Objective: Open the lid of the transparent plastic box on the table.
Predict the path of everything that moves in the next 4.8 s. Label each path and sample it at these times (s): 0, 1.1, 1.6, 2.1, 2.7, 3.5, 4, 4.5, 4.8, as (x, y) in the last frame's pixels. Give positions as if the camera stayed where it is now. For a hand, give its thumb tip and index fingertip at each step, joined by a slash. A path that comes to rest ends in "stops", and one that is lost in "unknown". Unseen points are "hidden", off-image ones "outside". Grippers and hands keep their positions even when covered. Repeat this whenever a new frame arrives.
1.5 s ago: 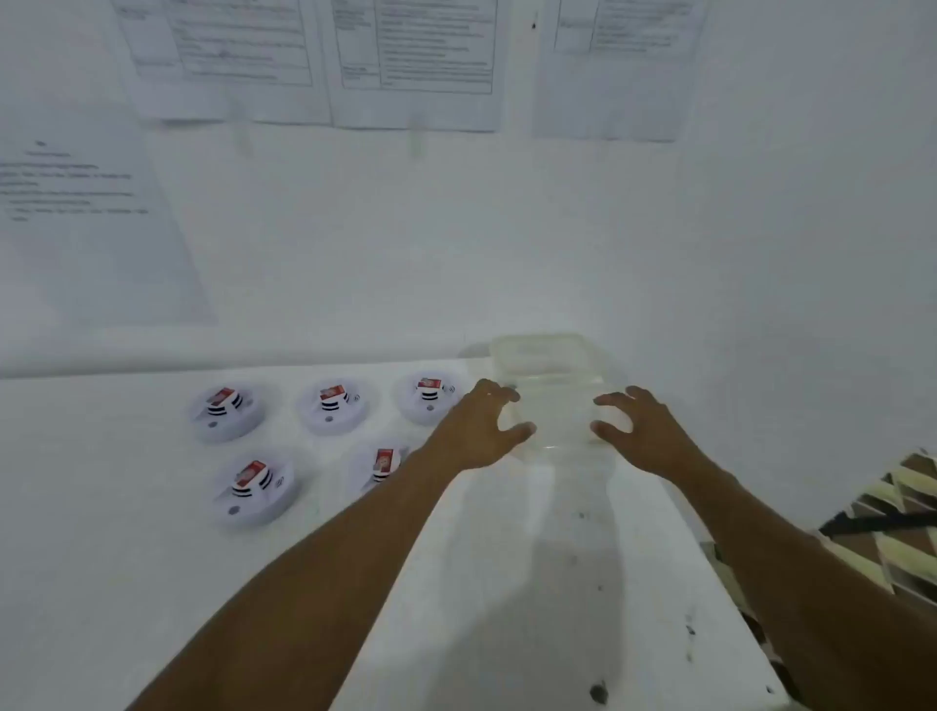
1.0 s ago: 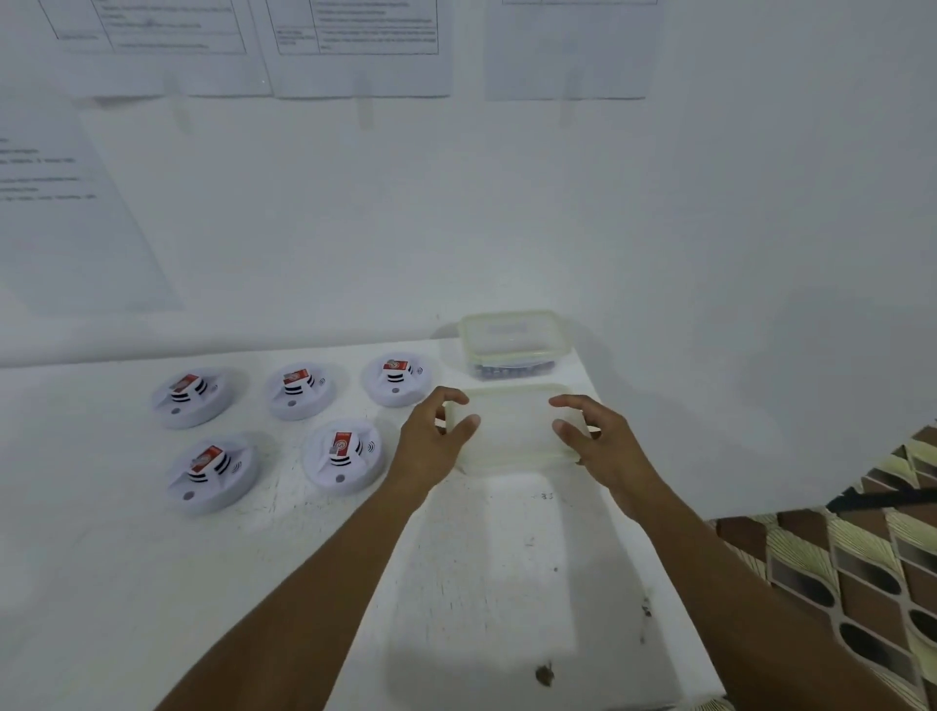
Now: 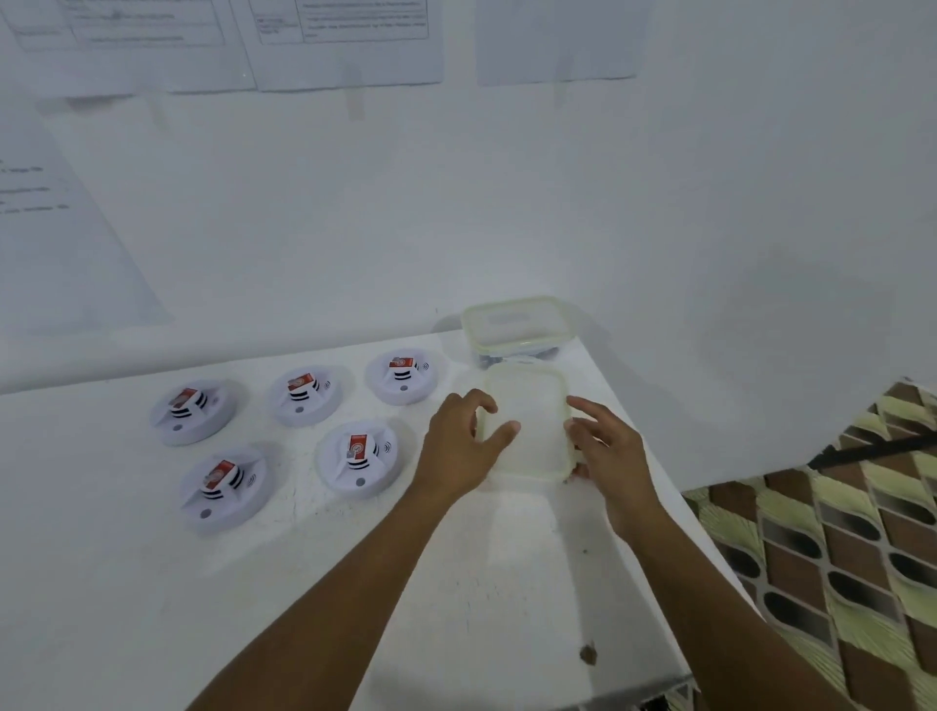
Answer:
larger clear plastic box: (524, 434) (532, 426) (534, 428) (541, 420) stops
larger clear lid with green seal: (524, 419) (537, 414) (528, 412) (533, 405) (528, 401) (532, 377) (522, 364) (531, 380) (580, 390)
left hand: (517, 420)/(496, 411) (502, 433)/(490, 391) (480, 406)/(466, 384) (481, 407)/(466, 369) (475, 388)/(463, 347) (468, 366)/(453, 312) (454, 370)/(454, 331) (469, 376)/(466, 343) (517, 451)/(485, 375)
right hand: (569, 418)/(567, 396) (552, 440)/(554, 439) (588, 412)/(579, 397) (590, 406)/(589, 376) (586, 405)/(597, 358) (610, 371)/(611, 340) (624, 358)/(613, 360) (610, 389)/(600, 367) (664, 385)/(648, 360)

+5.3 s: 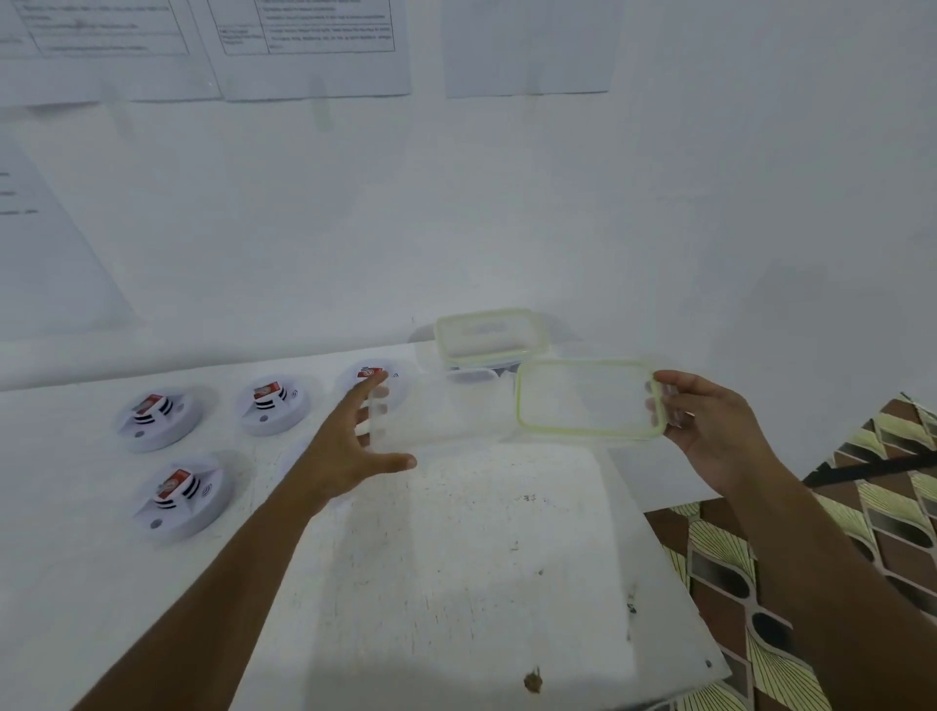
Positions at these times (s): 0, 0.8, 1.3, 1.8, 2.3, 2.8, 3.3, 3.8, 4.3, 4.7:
larger clear plastic box: (441, 409) (506, 431) (513, 431) (511, 420) stops
larger clear lid with green seal: (589, 399) (508, 452) (514, 442) stops
left hand: (421, 459)/(390, 378) (484, 473)/(456, 391) (491, 463)/(453, 396) (493, 420)/(446, 371) (458, 332)/(439, 310) (456, 334)/(447, 307) (467, 338)/(437, 325) (471, 326)/(457, 311) (468, 322)/(454, 302) (464, 350)/(435, 331)
right hand: (665, 398)/(653, 378) (586, 432)/(566, 417) (570, 415)/(567, 394) (572, 388)/(564, 379) (522, 317)/(523, 314) (519, 319)/(520, 316) (495, 325)/(500, 306) (496, 332)/(497, 317) (499, 340)/(498, 321) (504, 317)/(512, 298)

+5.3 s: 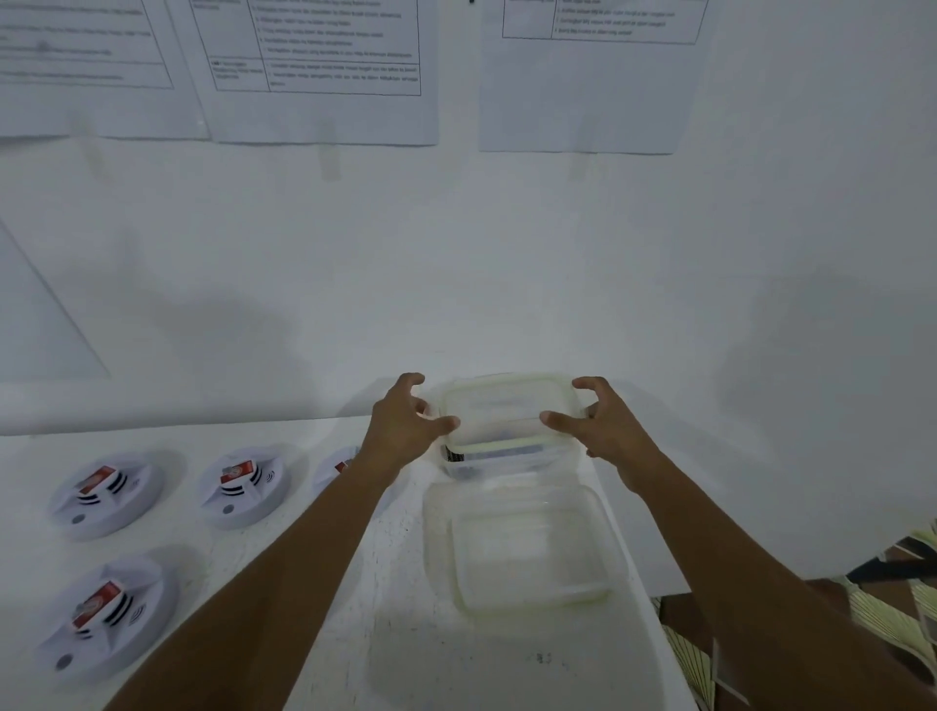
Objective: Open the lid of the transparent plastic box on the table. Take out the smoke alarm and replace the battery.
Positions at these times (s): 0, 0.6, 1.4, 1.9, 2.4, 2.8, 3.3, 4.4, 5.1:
larger clear plastic box: (526, 545) (526, 545) (526, 545) (526, 545) (526, 545) (526, 545) (526, 545) (532, 538) (517, 524)
small clear battery box: (505, 437) (496, 444) (490, 435) (431, 396) (504, 438) (504, 439) (509, 432) stops
small clear lid with green seal: (507, 412) (509, 400) (605, 411) (546, 429) (505, 446) stops
left hand: (460, 415)/(423, 377) (410, 387)/(424, 353) (484, 466)/(459, 391) (420, 436)/(395, 357) (495, 457)/(465, 383) (480, 455)/(445, 399) (478, 444)/(451, 394) (477, 527)/(453, 473) (375, 579)/(347, 498)
right hand: (539, 411)/(571, 383) (567, 383)/(569, 370) (657, 396)/(660, 379) (592, 413)/(592, 397) (585, 408)/(574, 412) (565, 438)/(563, 418) (567, 430)/(563, 408) (596, 528)/(589, 492) (560, 511)/(565, 483)

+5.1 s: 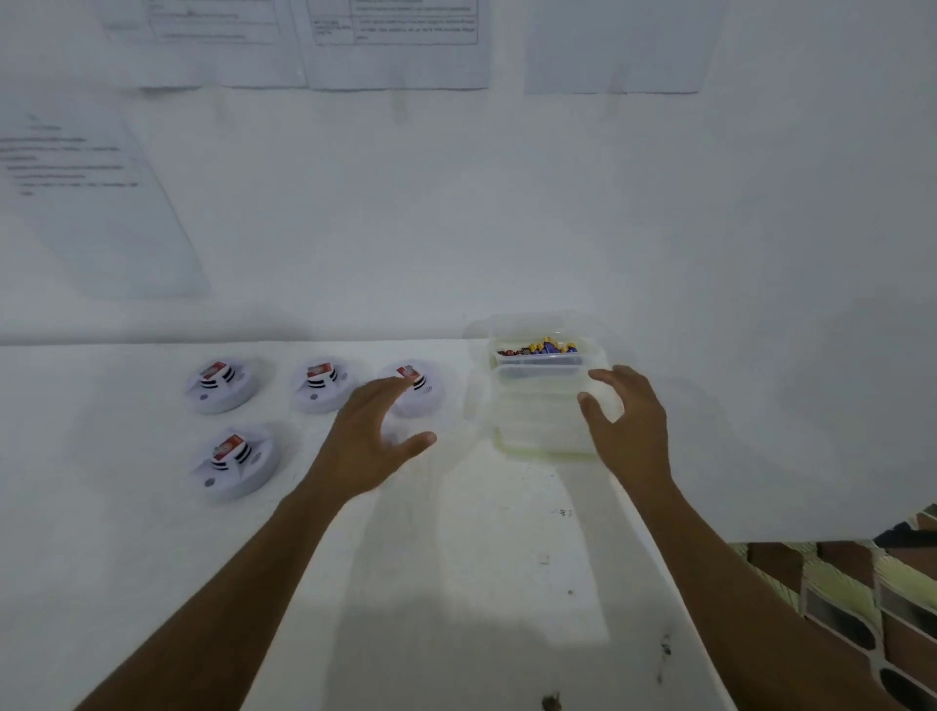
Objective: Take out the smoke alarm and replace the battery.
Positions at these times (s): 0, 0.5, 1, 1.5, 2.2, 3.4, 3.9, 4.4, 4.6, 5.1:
round white smoke alarm: (362, 451) (365, 450) (357, 451) (358, 438) (348, 431) (348, 428) (338, 424) (307, 397) (316, 403) (350, 407)
white mounting plate: hidden hidden hidden (346, 434) (339, 431) (340, 427) (331, 421) (398, 445) (399, 464) (398, 472)
red battery: hidden hidden hidden hidden hidden hidden hidden (278, 376) (289, 382) (329, 380)
red battery: hidden hidden hidden hidden hidden hidden hidden (293, 386) (303, 392) (345, 391)
left hand: (434, 432)/(410, 379) (384, 481)/(369, 415) (363, 467)/(351, 410) (351, 494)/(337, 395) (339, 479)/(341, 394) (336, 477)/(348, 391) (329, 474)/(343, 384) (301, 451)/(303, 360) (307, 456)/(311, 365) (350, 449)/(354, 366)
right hand: (582, 399)/(587, 379) (545, 408)/(547, 387) (385, 472)/(385, 431) (371, 442)/(398, 401) (321, 445)/(362, 391) (324, 453)/(361, 389) (305, 452)/(344, 374) (422, 435)/(412, 399) (417, 449)/(407, 418) (331, 391)/(355, 342)

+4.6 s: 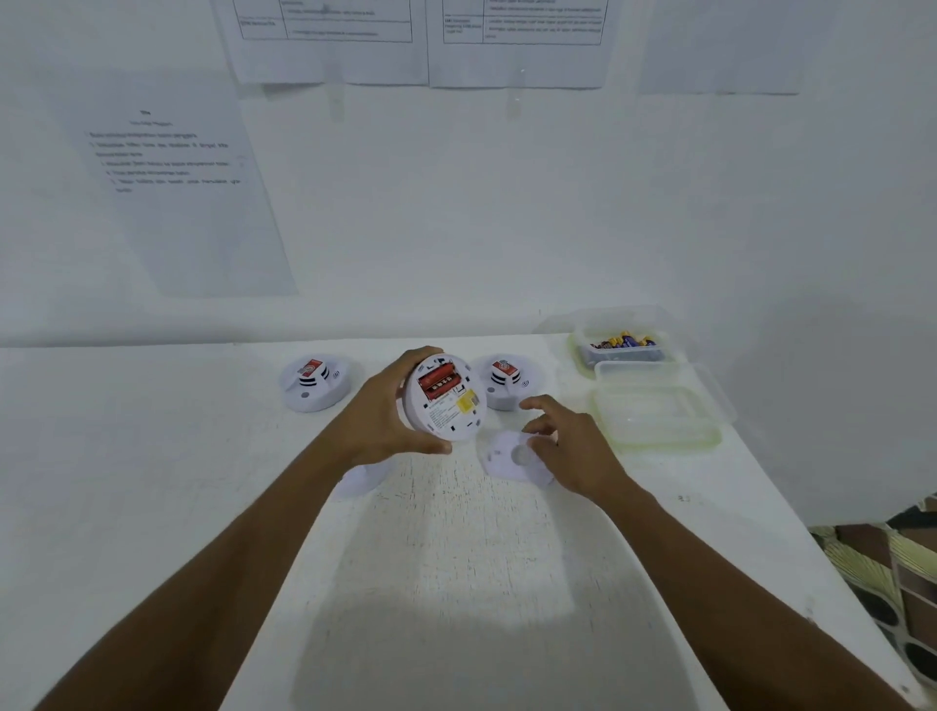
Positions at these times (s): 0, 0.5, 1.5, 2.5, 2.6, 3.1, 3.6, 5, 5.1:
round white smoke alarm: (445, 397) (487, 399) (496, 396) (539, 396) (549, 397) (552, 398) (541, 396) (565, 379) (565, 378)
red battery: (436, 375) (486, 374) (498, 373) (608, 370) (628, 381) (612, 409) stops
red battery: (442, 386) (493, 384) (505, 382) (539, 386) (548, 387) (550, 388) (541, 386) (622, 408) (620, 410)
left hand: (453, 448)/(445, 359) (502, 440)/(500, 359) (515, 438)/(503, 360) (553, 441)/(540, 355) (558, 445)/(547, 358) (563, 444)/(547, 360) (558, 440)/(539, 357) (583, 425)/(558, 342) (584, 423)/(557, 341)
right hand: (534, 440)/(521, 411) (481, 383)/(492, 336) (485, 383)/(520, 342) (608, 353)/(608, 354) (627, 363)/(627, 366) (630, 369)/(620, 368) (567, 372)/(557, 373) (626, 407)/(627, 403) (633, 405)/(630, 402)

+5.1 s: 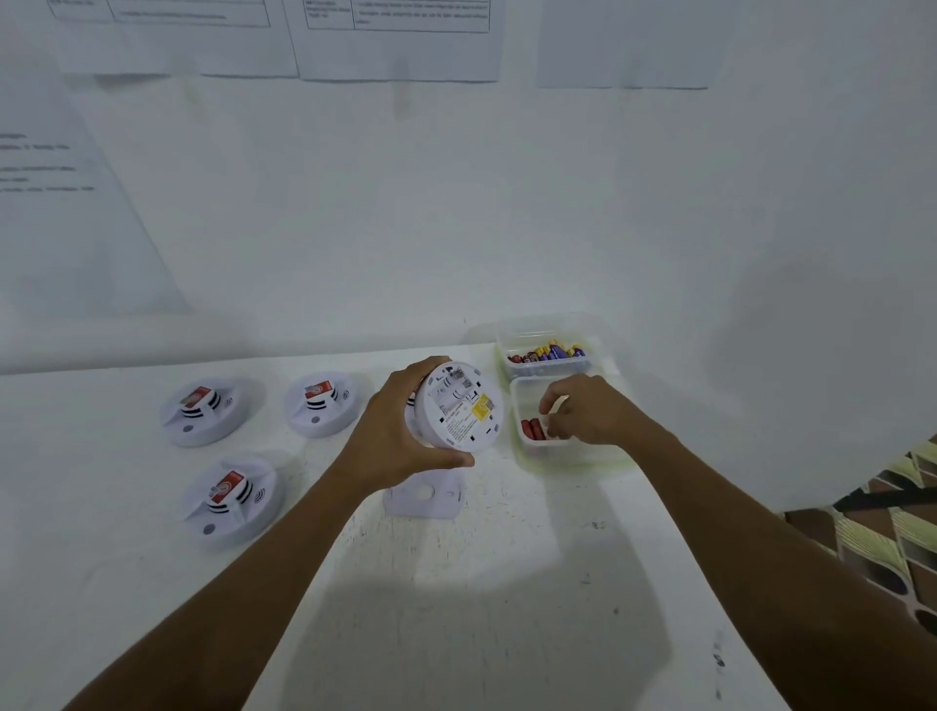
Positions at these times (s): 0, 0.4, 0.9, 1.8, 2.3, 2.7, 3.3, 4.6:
round white smoke alarm: (458, 406) (467, 391) (463, 386) (461, 394) (438, 386) (440, 366) (441, 364) (406, 429)
dark blue battery with red end: hidden hidden (516, 360) (463, 383) (440, 376) (438, 357) (439, 354) (396, 421)
black battery: hidden hidden hidden hidden hidden (523, 356) (516, 336) (399, 404)
left hand: (477, 456)/(452, 364) (484, 435)/(459, 351) (477, 420)/(455, 350) (483, 424)/(459, 360) (462, 423)/(443, 352) (454, 413)/(435, 331) (455, 406)/(438, 331) (425, 480)/(404, 375)
right hand: (549, 424)/(545, 421) (542, 346)/(538, 344) (517, 356)/(515, 358) (477, 361)/(484, 370) (466, 375)/(454, 362) (530, 343)/(520, 340) (519, 329)/(518, 319) (396, 396)/(421, 391)

